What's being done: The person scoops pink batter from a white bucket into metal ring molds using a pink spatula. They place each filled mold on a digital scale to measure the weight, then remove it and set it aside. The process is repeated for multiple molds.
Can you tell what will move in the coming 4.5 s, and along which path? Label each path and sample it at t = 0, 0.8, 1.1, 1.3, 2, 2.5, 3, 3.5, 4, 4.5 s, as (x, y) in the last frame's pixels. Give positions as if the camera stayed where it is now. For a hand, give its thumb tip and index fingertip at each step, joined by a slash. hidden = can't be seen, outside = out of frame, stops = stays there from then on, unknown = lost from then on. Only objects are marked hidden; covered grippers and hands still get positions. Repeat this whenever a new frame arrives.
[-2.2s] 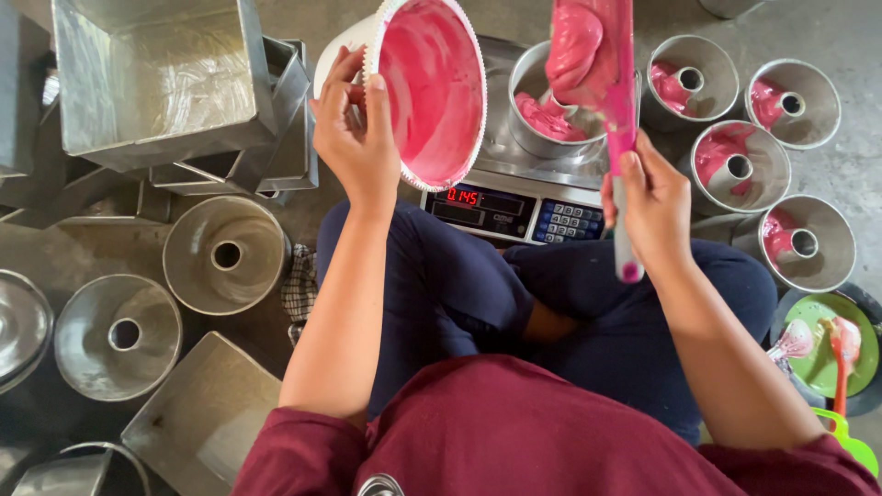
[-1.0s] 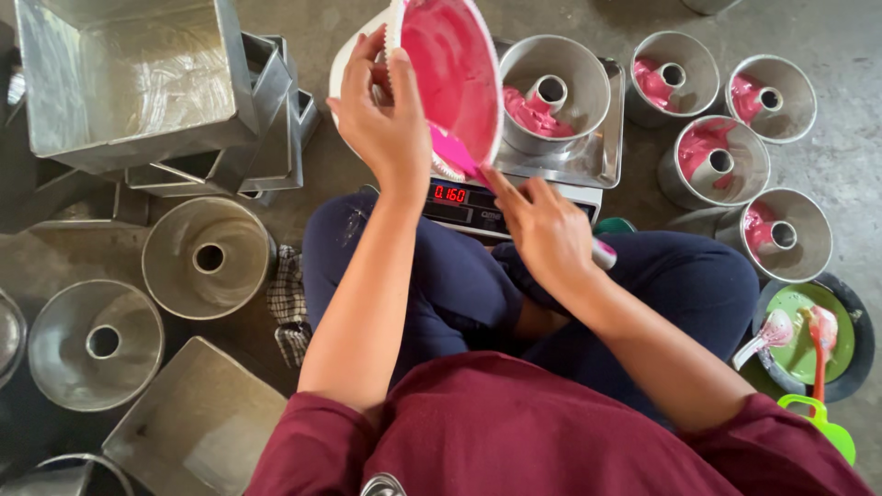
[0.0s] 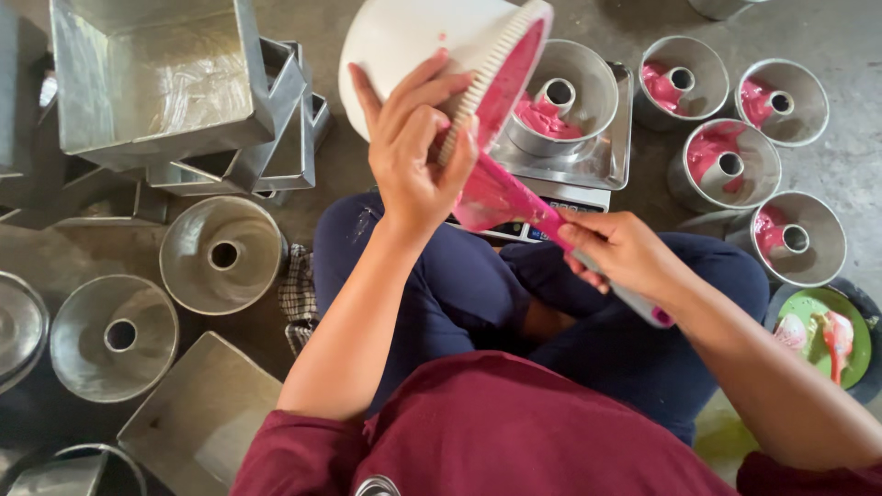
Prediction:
white plastic bucket: (444, 80) (597, 132) (618, 135) (621, 137) (624, 183) (601, 195) (602, 187) (616, 179) (655, 151) (610, 116)
pink spatula with gray handle: (549, 225) (859, 220) (737, 177) (736, 174) (747, 203) (736, 209) (728, 215) (712, 213) (608, 235) (639, 210)
left hand: (463, 113)/(438, 141) (517, 106)/(527, 117) (547, 105)/(555, 91) (550, 103)/(558, 91) (548, 125)/(562, 109) (538, 133)/(550, 127) (531, 137)/(535, 137) (550, 141)/(557, 138) (576, 133)/(575, 128) (527, 89)/(536, 94)
right hand: (567, 233)/(549, 216) (861, 213)/(866, 188) (737, 218)/(754, 198) (734, 212)/(750, 193) (745, 235)/(744, 190) (723, 238)/(702, 201) (704, 228)/(692, 187) (717, 239)/(716, 209) (627, 250)/(609, 225) (654, 248)/(631, 225)

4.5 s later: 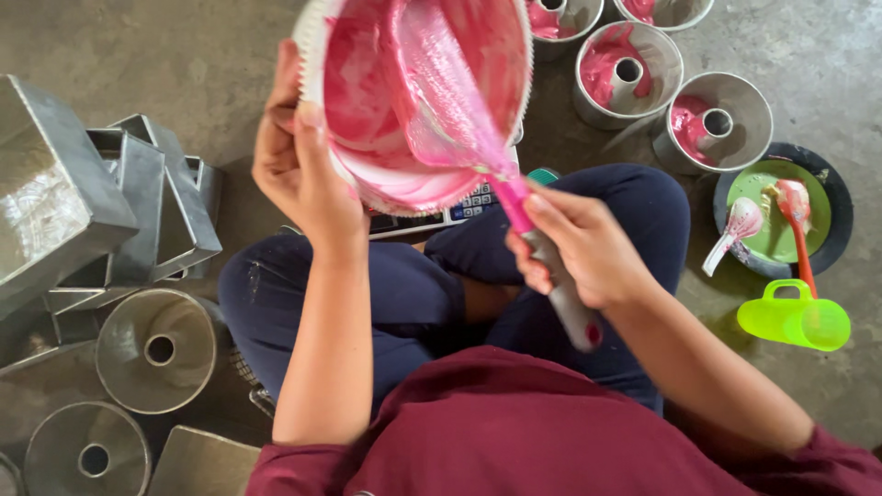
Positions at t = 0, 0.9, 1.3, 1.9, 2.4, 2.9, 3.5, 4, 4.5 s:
white plastic bucket: (413, 94) (352, 82) (411, 68) (506, 74) (506, 66) (483, 89) (473, 134) (462, 142) (426, 150)
pink spatula with gray handle: (499, 168) (548, 156) (550, 232) (709, 126) (695, 129) (653, 118) (556, 175) (554, 169) (569, 118)
left hand: (310, 104)/(329, 102) (354, 123)/(325, 168) (435, 96)/(403, 134) (457, 74)/(453, 101) (449, 65)/(447, 91) (386, 69)/(397, 67) (402, 111)/(387, 137) (401, 112)/(388, 139) (434, 126)/(411, 151)
right hand: (525, 201)/(500, 185) (589, 187)/(575, 148) (578, 230)/(545, 227) (708, 170)/(724, 157) (703, 176)/(714, 160) (711, 147)/(701, 113) (556, 184)/(530, 151) (552, 179)/(533, 147) (542, 148)/(526, 102)

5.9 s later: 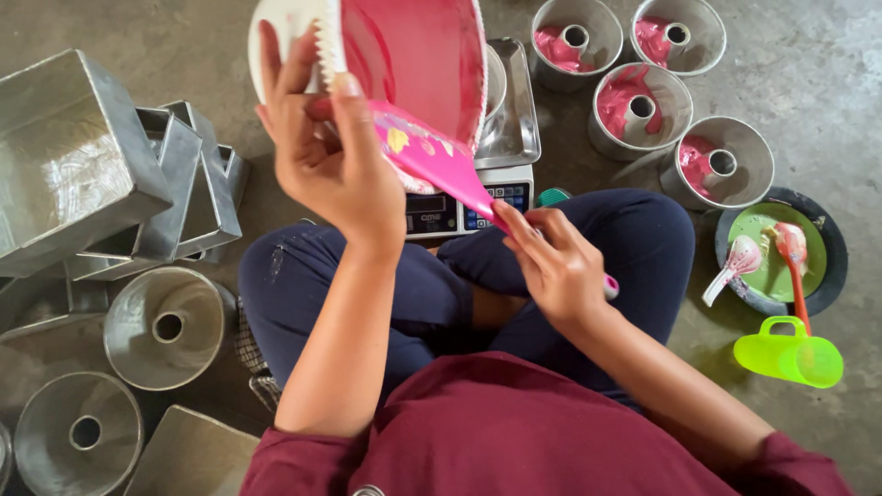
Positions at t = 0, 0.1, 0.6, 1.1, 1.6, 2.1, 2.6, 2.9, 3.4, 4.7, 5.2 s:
white plastic bucket: (386, 76) (357, 72) (387, 74) (466, 42) (538, 15) (553, 22) outside (265, 21) (178, 53) hidden hidden
pink spatula with gray handle: (475, 196) (481, 204) (569, 155) (605, 209) (720, 7) (693, 44) outside (363, 32) (327, 45) (747, 209) (766, 278)
left hand: (338, 86)/(351, 127) (305, 78)/(321, 113) (432, 139)/(386, 185) (415, 82)/(413, 115) (413, 62)/(427, 65) (436, 73)/(444, 63) outside (216, 21)/(239, 27) (190, 49)/(189, 64) (627, 147)/(636, 128) (757, 228)/(767, 220)
right hand: (510, 239)/(501, 204) (525, 247)/(515, 214) (613, 194)/(601, 157) (635, 205)/(590, 210) (714, 46)/(733, 10) (693, 60)/(693, 50) outside outside outside (776, 193)/(740, 179) (747, 295)/(768, 277)

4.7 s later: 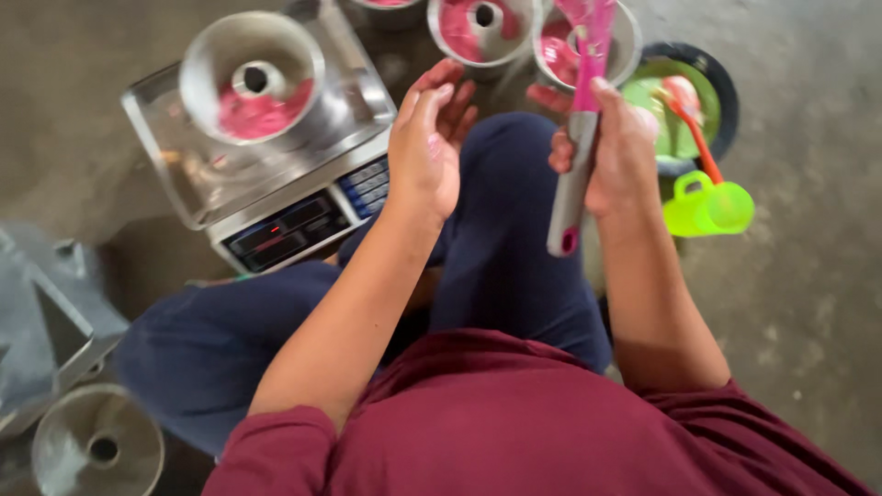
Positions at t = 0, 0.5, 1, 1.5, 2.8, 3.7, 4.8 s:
pink spatula with gray handle: (586, 110) (667, 141) (673, 134) (659, 120) stops
white plastic rice paddle: (633, 146) (633, 146) (633, 146) (650, 140) (233, 120) (223, 77) (213, 84)
metal ring mold with pink batter: (254, 81) (254, 81) (254, 81) (254, 81) (291, 98) (279, 112) (276, 111)
left hand: (441, 97)/(445, 70) (613, 116)/(622, 103) (601, 121)/(612, 106) (551, 106)/(564, 86) (269, 151)/(254, 140) (310, 164)/(298, 169) (242, 155)/(228, 148)
right hand: (601, 85)/(566, 82) (649, 169)/(662, 143) (650, 170)/(668, 149) (634, 165)/(656, 140) (245, 93)/(237, 93) (210, 43)/(204, 25) (209, 48)/(216, 31)

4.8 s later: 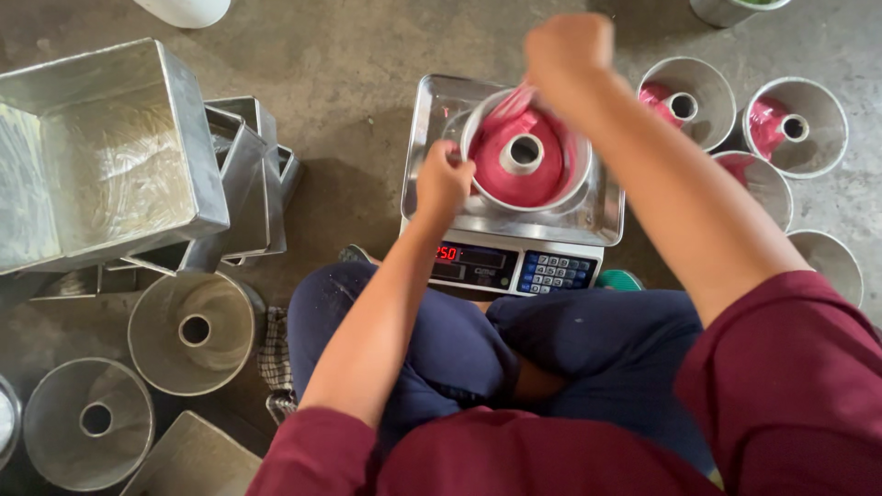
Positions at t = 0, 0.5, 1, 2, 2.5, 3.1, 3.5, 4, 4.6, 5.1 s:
white plastic rice paddle: (510, 107) (503, 115) (501, 123) (534, 110) (552, 121) (530, 199) (547, 188) (596, 189) (523, 160) (522, 117)
metal ring mold with pink batter: (525, 150) (522, 155) (513, 157) (507, 139) (507, 139) (501, 131) (509, 132) (549, 142) (511, 130) (489, 104)
left hand: (475, 164)/(466, 151) (466, 149)/(459, 140) (457, 142)/(450, 128) (465, 168)/(437, 157) (475, 181)/(476, 184) (461, 161)/(457, 158) (465, 161)/(462, 159) (520, 180)/(508, 172) (471, 165)/(471, 167) (451, 144)/(447, 144)
right hand: (529, 81)/(545, 74) (530, 88)/(547, 82) (530, 104)/(533, 100) (573, 111)/(574, 104) (598, 145)/(594, 136) (588, 226)/(572, 208) (605, 210)/(596, 188) (636, 208)/(627, 210) (572, 203)/(572, 192) (557, 173)/(553, 169)

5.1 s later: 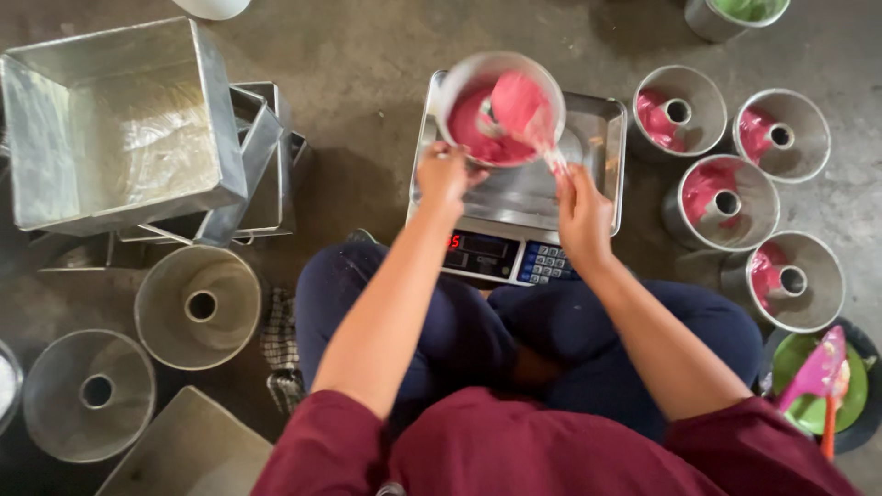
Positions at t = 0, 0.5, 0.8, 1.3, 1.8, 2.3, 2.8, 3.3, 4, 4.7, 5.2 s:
white plastic rice paddle: (531, 121) (552, 29) (556, 28) (684, 41) (756, 66) (691, 48) (531, 90) (497, 164) (489, 144) (503, 122) (500, 114)
metal ring mold with pink batter: (499, 110) (364, 91) hidden hidden hidden hidden hidden hidden hidden hidden hidden
metal ring mold with pink batter: (678, 112) (678, 112) (678, 112) (678, 112) (708, 117) (619, 109) (522, 161) (516, 159) (518, 159) (513, 154) (508, 156)
left hand: (461, 146)/(457, 146) (368, 113)/(365, 109) (452, 31)/outside (603, 97)/(601, 93) (653, 105)/(638, 107) (530, 127)/(529, 130) (456, 170)/(457, 166) (473, 178)/(469, 168) (472, 174)/(471, 157) (485, 202)/(473, 195) (469, 187)/(461, 180)
right hand: (562, 175)/(557, 171) (545, 100)/(527, 98) (551, 90)/(533, 88) (676, 84)/(652, 81) (738, 118)/(717, 114) (688, 115)/(655, 108) (586, 135)/(573, 138) (515, 156)/(502, 156) (510, 128)/(510, 124) (523, 93)/(533, 84) (517, 93)/(535, 86)

